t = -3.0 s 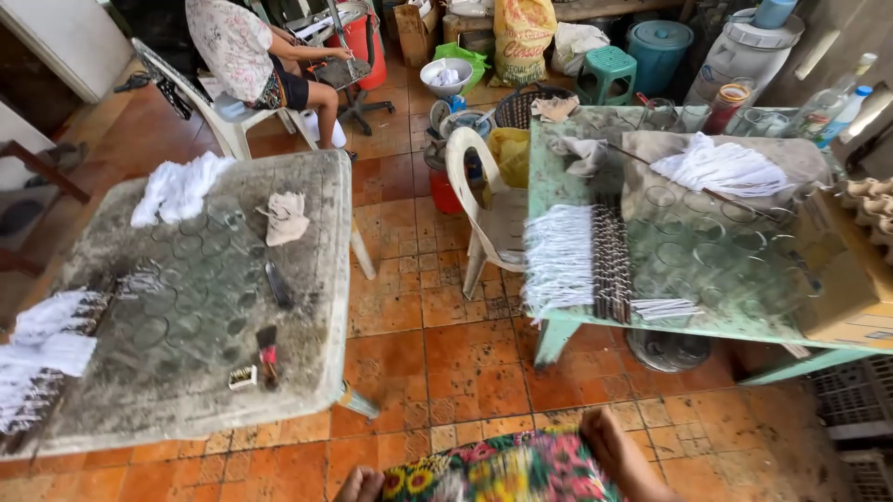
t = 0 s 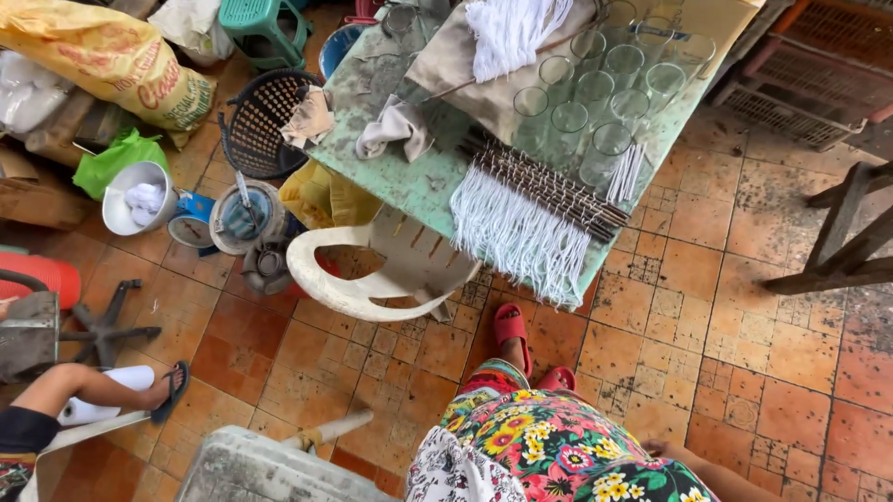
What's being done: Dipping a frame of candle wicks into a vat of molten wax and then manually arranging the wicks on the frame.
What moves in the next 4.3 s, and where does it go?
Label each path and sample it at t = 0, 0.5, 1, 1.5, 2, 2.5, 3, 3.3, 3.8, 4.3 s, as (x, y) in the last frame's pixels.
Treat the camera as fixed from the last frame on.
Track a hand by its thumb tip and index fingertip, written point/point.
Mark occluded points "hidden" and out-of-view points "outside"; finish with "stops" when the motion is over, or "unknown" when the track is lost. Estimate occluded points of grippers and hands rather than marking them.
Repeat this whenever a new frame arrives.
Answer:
right hand: (634, 469)/(628, 452) (644, 455)/(616, 438) (606, 405)/(599, 384) (605, 259)/(607, 256) (616, 227)/(621, 229) (614, 223)/(620, 230) (616, 220)/(618, 224) (617, 214)/(619, 220) (622, 220)/(620, 225) (626, 215)/(625, 221)

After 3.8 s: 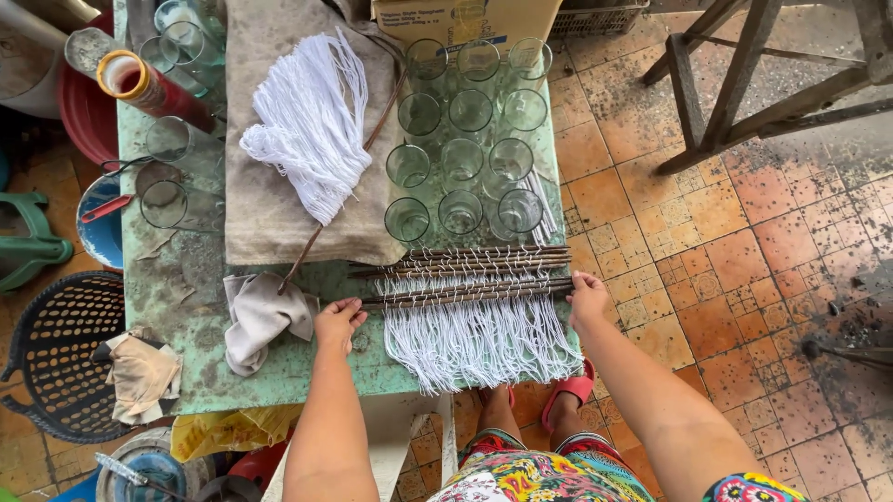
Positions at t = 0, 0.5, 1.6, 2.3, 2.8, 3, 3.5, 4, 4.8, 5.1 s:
bundle of rods with white wicks: (467, 294) (468, 301) (605, 453) (847, 431) outside outside outside outside outside outside
left hand: (359, 298)/(357, 298) (359, 311)/(355, 310) (474, 491)/(469, 488) (758, 352)/(750, 345) outside outside outside outside outside outside
right hand: (575, 271)/(575, 276) (578, 269)/(580, 273) (754, 419)/(748, 415) outside outside outside outside outside outside outside

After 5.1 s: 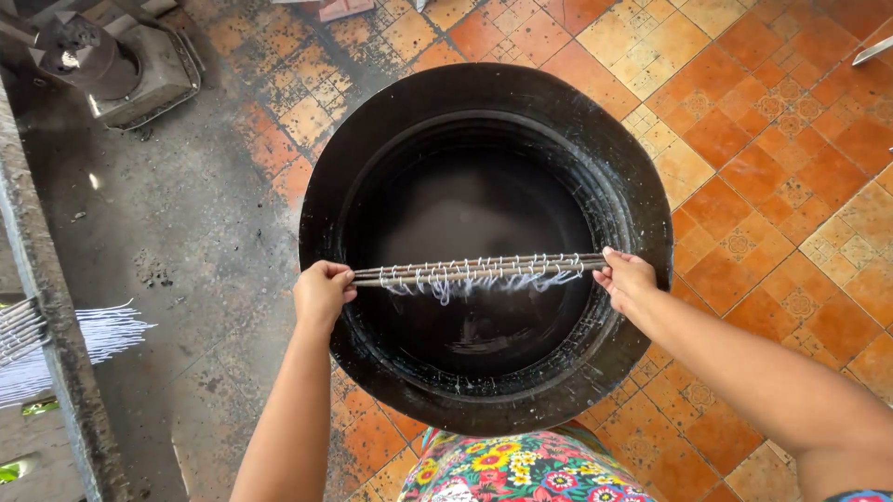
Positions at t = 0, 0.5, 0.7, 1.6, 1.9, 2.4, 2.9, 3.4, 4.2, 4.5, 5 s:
bundle of rods with white wicks: (477, 271) (483, 236) (485, 230) (490, 222) (490, 224) (490, 223) (494, 232) (493, 220) stops
left hand: (348, 273)/(347, 272) (383, 238)/(380, 239) (388, 234)/(386, 234) (395, 229)/(392, 229) (397, 229)/(392, 229) (396, 231)/(391, 230) (400, 242)/(395, 240) (396, 229)/(392, 227) (398, 229)/(393, 227) (399, 230)/(394, 228) (391, 231)/(388, 230)
right hand: (607, 246)/(611, 253) (585, 211)/(586, 217) (584, 204)/(586, 210) (585, 194)/(589, 200) (586, 199)/(587, 205) (586, 197)/(589, 204) (591, 207)/(595, 214) (588, 197)/(592, 203) (587, 198)/(590, 205) (587, 200)/(591, 207) (598, 201)/(602, 207)

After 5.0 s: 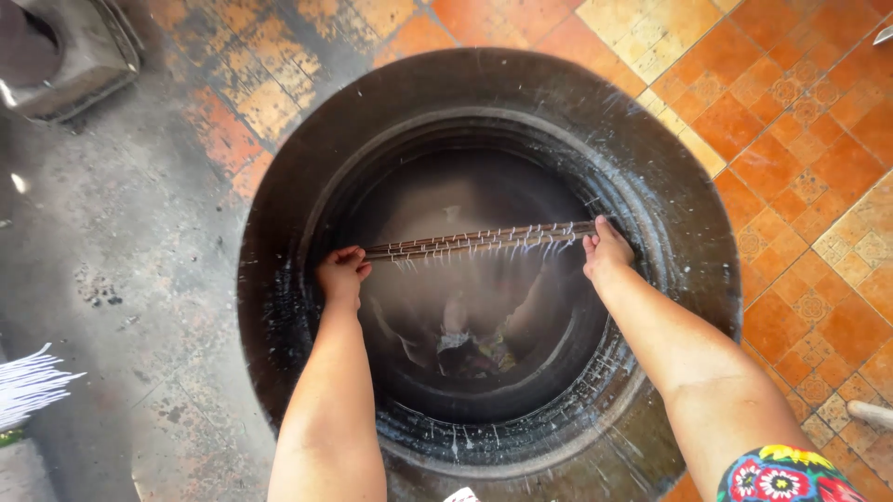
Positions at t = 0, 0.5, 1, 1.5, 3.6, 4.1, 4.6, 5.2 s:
bundle of rods with white wicks: (479, 243) (479, 274) (476, 411) (491, 489) (473, 493) stops
left hand: (360, 249)/(357, 247) (295, 263)/(291, 258) (273, 399)/(272, 393) (298, 494)/(295, 485) outside (427, 486)/(430, 465) outside (449, 420)/(432, 407)
right hand: (599, 213)/(602, 219) (668, 243)/(667, 251) (696, 364)/(698, 367) (685, 424)/(687, 422) unknown

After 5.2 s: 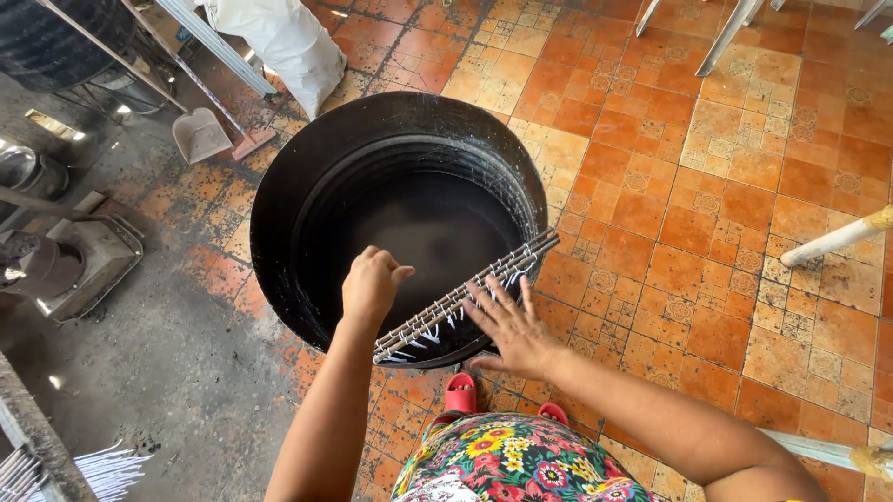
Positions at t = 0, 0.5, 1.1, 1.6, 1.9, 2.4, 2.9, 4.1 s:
single rod with white wicks: hidden hidden (352, 173) (296, 92) (297, 113) (294, 128) (298, 135) (367, 98)
left hand: (411, 265)/(402, 270) (443, 297)/(446, 298) (354, 177)/(358, 177) (296, 87)/(298, 90) (305, 103)/(308, 105) (289, 125)/(297, 124) (265, 126)/(278, 120) (203, 114)/(192, 84)
right hand: (464, 369)/(460, 300) (458, 340)/(467, 281) (455, 341)/(463, 283) (458, 342)/(465, 282) (457, 342)/(463, 280) (508, 160)/(509, 112) (484, 105)/(468, 101) (573, 65)/(567, 70)

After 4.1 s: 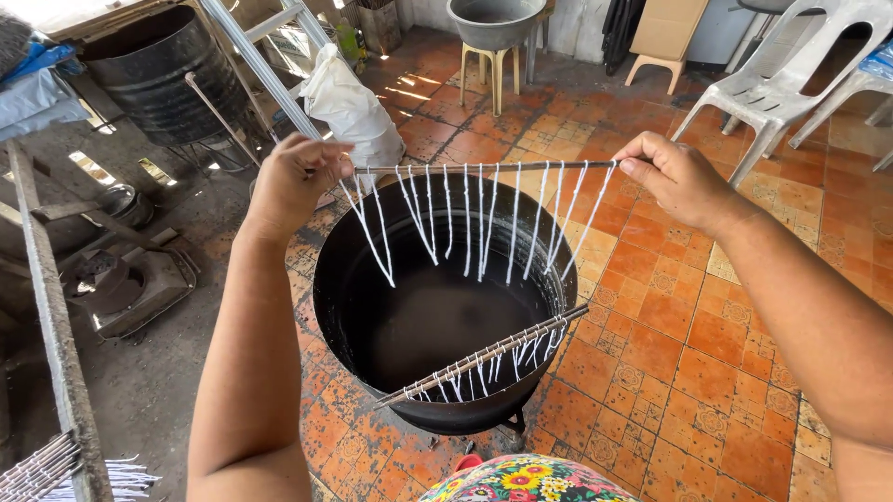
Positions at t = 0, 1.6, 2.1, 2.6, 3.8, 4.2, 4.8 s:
single rod with white wicks: (467, 167) (716, 155) outside outside hidden hidden outside
right hand: (626, 161)/(621, 165) (874, 253)/(873, 251) outside unknown

